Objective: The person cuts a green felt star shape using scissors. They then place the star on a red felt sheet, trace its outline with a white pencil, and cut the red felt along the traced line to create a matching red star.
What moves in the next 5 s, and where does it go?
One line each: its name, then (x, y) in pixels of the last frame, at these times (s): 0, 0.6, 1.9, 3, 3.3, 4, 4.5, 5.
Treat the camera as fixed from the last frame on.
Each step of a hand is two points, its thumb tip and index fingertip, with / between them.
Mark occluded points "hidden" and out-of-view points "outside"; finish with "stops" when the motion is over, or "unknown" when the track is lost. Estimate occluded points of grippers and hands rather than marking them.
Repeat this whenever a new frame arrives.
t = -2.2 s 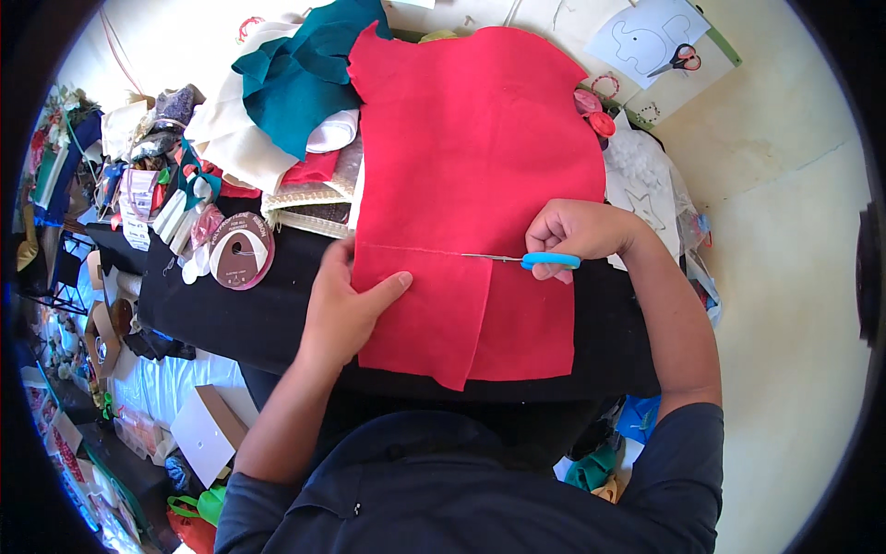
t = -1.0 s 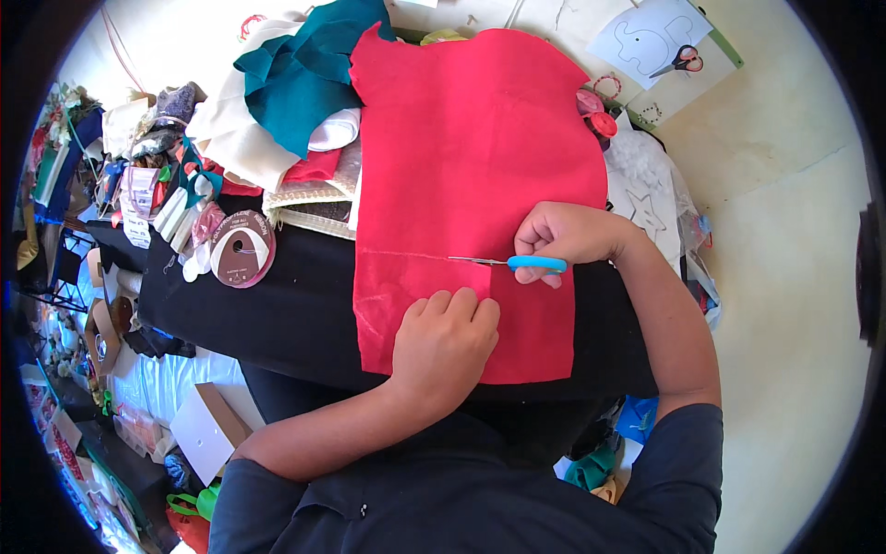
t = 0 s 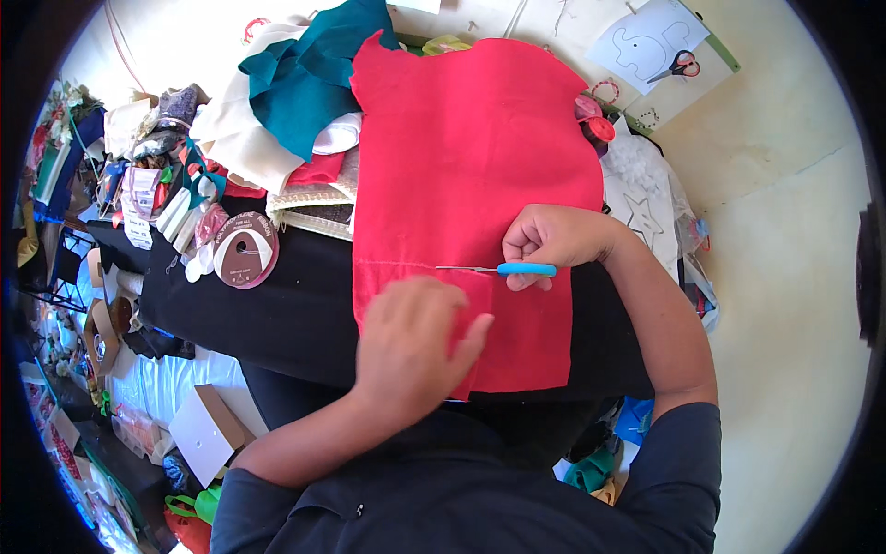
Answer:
blue-handled scissors: (504, 269) (502, 266) (474, 278) (442, 277) (427, 279) (404, 278) (398, 278) (389, 277)
left hand: (464, 312)/(449, 295) (406, 284)/(392, 251) (410, 295)/(403, 259) (403, 300)/(398, 261) (402, 303)/(400, 263) (400, 303)/(398, 270) (377, 286)/(389, 286) (384, 290)/(396, 292)
right hand: (506, 287)/(522, 285) (504, 285)/(519, 286) (480, 296)/(493, 295) (452, 298)/(468, 291) (439, 298)/(454, 295) (418, 295)/(436, 291) (409, 296)/(430, 294) (404, 291)/(424, 287)

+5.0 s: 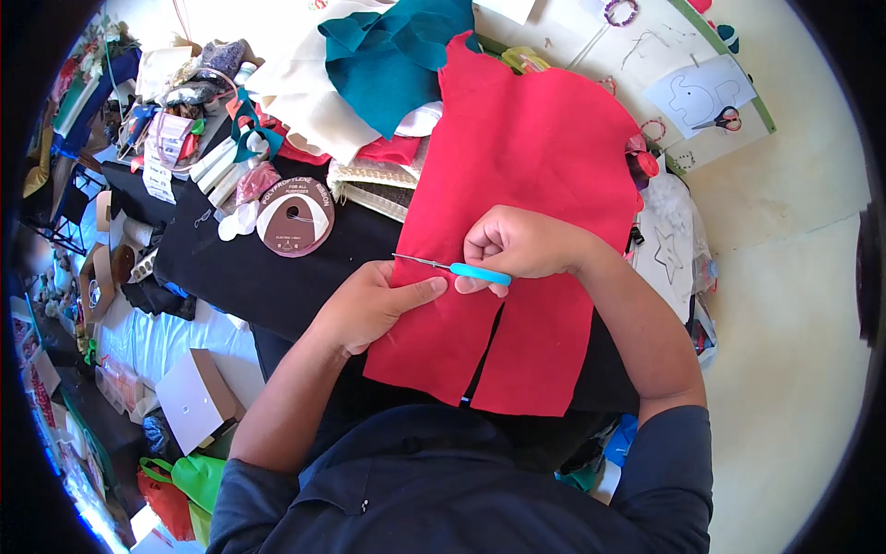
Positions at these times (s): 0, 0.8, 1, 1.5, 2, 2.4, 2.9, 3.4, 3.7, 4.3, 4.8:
blue-handled scissors: (457, 269) (439, 268) (506, 249) (624, 329) (623, 324) (630, 326) stops
large red felt sheet: (519, 194) (518, 193) (525, 210) (525, 210) (525, 210) (525, 210) (544, 222) (575, 77) (578, 119) stops
small red felt square: hidden hidden (435, 333) (446, 327) (439, 332) (439, 332) (439, 332) (439, 332) (439, 332) (467, 324) (528, 333)
green felt star: hidden hidden hidden hidden hidden hidden hidden (515, 191) (515, 191) (595, 280) (650, 326)
left hand: (440, 281)/(448, 285) (438, 292)/(440, 295) (429, 278)/(434, 282) (392, 262)/(398, 260) (377, 213)/(369, 191) (409, 207)/(431, 170) (444, 187)/(476, 184) outside (414, 200)/(381, 184) (456, 297)/(447, 277) (524, 281)/(525, 239)
right hand: (460, 285)/(477, 284) (448, 288)/(464, 283) (503, 276)/(507, 275) (620, 339)/(631, 343) (624, 320)/(633, 313) (578, 310)/(606, 260) (592, 295)/(592, 275) (689, 116)/(678, 105) (552, 200)/(557, 201) (608, 288)/(608, 279) (661, 340)/(665, 329)

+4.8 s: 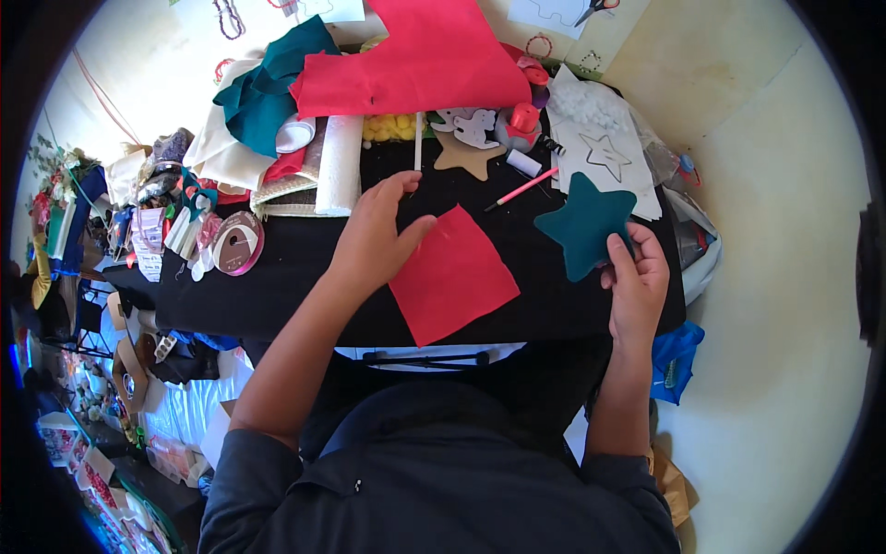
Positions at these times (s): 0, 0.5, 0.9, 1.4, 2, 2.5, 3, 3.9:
green felt star: (586, 224) (459, 266) (456, 270) (442, 276) (443, 275) stops
left hand: (432, 227)/(423, 191) (439, 331)/(396, 250) (415, 282)/(400, 270) (400, 286)/(388, 289) (402, 285)/(387, 281) (457, 301)/(448, 252) (434, 287)/(393, 232) (447, 301)/(418, 247)
right hand: (609, 236)/(614, 224) (484, 280)/(494, 257) (479, 287)/(479, 277) (472, 289)/(481, 267) (477, 285)/(495, 256) (422, 319)/(448, 246) (452, 296)/(500, 223) (531, 281)/(521, 233)

